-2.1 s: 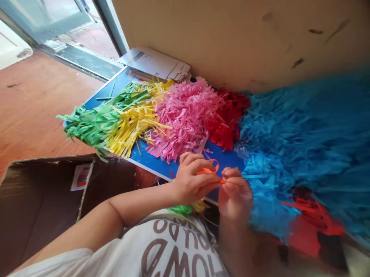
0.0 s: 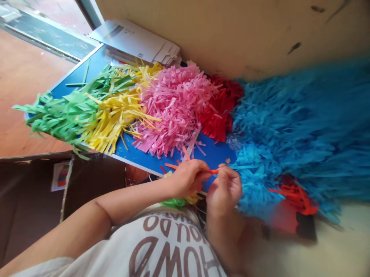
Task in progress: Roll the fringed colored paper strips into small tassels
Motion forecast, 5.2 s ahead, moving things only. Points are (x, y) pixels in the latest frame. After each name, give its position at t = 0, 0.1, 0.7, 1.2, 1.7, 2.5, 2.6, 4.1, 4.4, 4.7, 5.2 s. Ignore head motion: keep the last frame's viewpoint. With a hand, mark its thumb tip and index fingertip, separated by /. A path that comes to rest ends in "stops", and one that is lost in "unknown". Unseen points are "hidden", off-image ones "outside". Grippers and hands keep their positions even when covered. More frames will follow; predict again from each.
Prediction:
orange paper tassel: (199, 174) (201, 175) (187, 173) (185, 176) (188, 175) (190, 183) (191, 182) (199, 190) (197, 191) (192, 189) (199, 191)
white string: hidden hidden hidden hidden hidden hidden hidden (224, 221) (224, 221) (224, 221) (237, 219)
left hand: (210, 175)/(211, 172) (209, 172)/(212, 171) (205, 158)/(202, 160) (205, 165)/(203, 164) (206, 170)/(206, 169) (211, 182)/(210, 178) (210, 181)/(210, 178) (221, 199)/(218, 198) (221, 200)/(219, 198) (214, 195)/(212, 194) (228, 223)/(223, 223)
right hand: (221, 171)/(220, 174) (221, 168)/(220, 170) (232, 148)/(230, 147) (228, 153)/(224, 148) (210, 170)/(212, 169) (211, 177)/(213, 174) (212, 178)/(215, 175) unknown

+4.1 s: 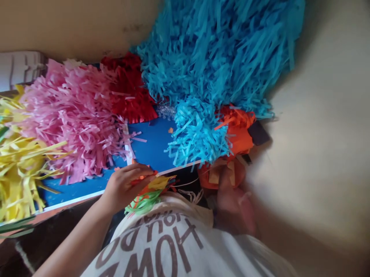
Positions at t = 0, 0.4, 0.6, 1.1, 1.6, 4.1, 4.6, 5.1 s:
orange paper tassel: (143, 180) (142, 182) (140, 183) (145, 180) (149, 197) (144, 199) stops
white string: (188, 183) (188, 183) (188, 183) (195, 176) (154, 174) (184, 164) stops
left hand: (153, 176)/(155, 175) (154, 176)/(157, 175) (149, 177)/(151, 176) (164, 191)/(168, 192) (145, 187)/(150, 189) (143, 90)/(139, 89) unknown

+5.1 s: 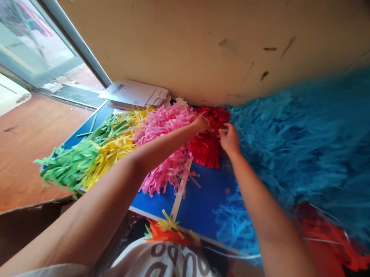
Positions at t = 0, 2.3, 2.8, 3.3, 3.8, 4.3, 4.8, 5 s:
red fringed paper strip: hidden hidden (207, 98) (196, 78) (177, 195) (191, 193) (197, 198) (204, 204)
right hand: (220, 130)/(221, 125) (211, 134)/(209, 130) (210, 141)/(211, 141) (201, 150)/(197, 141) (197, 206)/(189, 196) (233, 247)/(238, 230) (188, 187)/(189, 170) (213, 191)/(226, 176)

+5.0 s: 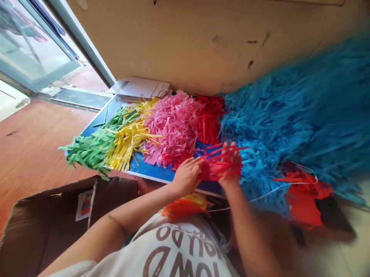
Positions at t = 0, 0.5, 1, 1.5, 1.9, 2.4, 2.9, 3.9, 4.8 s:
red fringed paper strip: (208, 166) (197, 166) (205, 170) (205, 170) (204, 168) (203, 170) (203, 170) (203, 167) (201, 167)
left hand: (200, 175)/(201, 174) (205, 181)/(209, 175) (205, 185)/(210, 177) (191, 175)/(197, 166) (194, 178)/(200, 177) (196, 167)/(193, 168) (195, 164)/(192, 165) (196, 175)/(198, 169) (194, 163)/(189, 166)
right hand: (214, 158)/(224, 144) (213, 135)/(214, 135) (227, 145)/(233, 140) (214, 177)/(209, 177) (214, 182)/(212, 180) (208, 169)/(212, 172) (210, 169)/(212, 174) (208, 172)/(208, 174) (210, 165)/(215, 171)

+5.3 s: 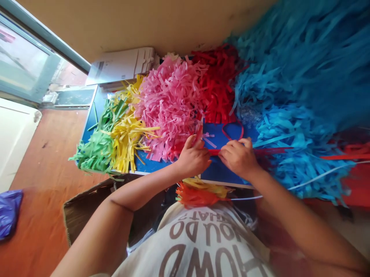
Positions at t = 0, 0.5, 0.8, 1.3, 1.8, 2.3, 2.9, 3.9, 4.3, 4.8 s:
red fringed paper strip: (214, 152) (216, 155) (217, 156) (217, 156) (216, 155) (214, 153) (214, 153) (213, 154) (216, 160) (210, 198)
left hand: (210, 158)/(208, 157) (205, 157)/(207, 158) (205, 157)/(202, 157) (206, 155)/(202, 157) (210, 158)/(210, 158) (212, 154)/(210, 155) (209, 153)/(207, 154) (212, 156)/(209, 156) (208, 161)/(214, 160) (211, 181)/(214, 176)
right hand: (221, 153)/(221, 156) (227, 155)/(223, 157) (231, 154)/(233, 158) (230, 152)/(236, 158) (223, 156)/(223, 159) (220, 151)/(222, 156) (219, 154)/(220, 156) (219, 153)/(221, 157) (218, 157)/(215, 158) (218, 182)/(218, 177)

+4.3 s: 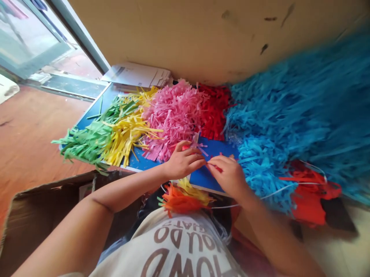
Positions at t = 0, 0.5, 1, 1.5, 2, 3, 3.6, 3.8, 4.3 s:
red fringed paper strip: (207, 164) (201, 189) (199, 190) (193, 177) (199, 177) (200, 182) (205, 181) (206, 180) (206, 177)
left hand: (201, 163)/(206, 163) (204, 174)/(206, 172) (208, 177)/(211, 175) (200, 156)/(197, 164) (207, 172)/(208, 174) (207, 177)/(208, 178) (215, 182)/(214, 178) (214, 178)/(215, 177) (216, 181)/(212, 181)
right hand: (210, 161)/(207, 162) (209, 176)/(208, 175) (211, 172)/(214, 175) (234, 147)/(231, 146) (216, 164)/(215, 162) (214, 179)/(213, 176) (217, 180)/(220, 175) (219, 178)/(222, 175) (228, 178)/(227, 173)

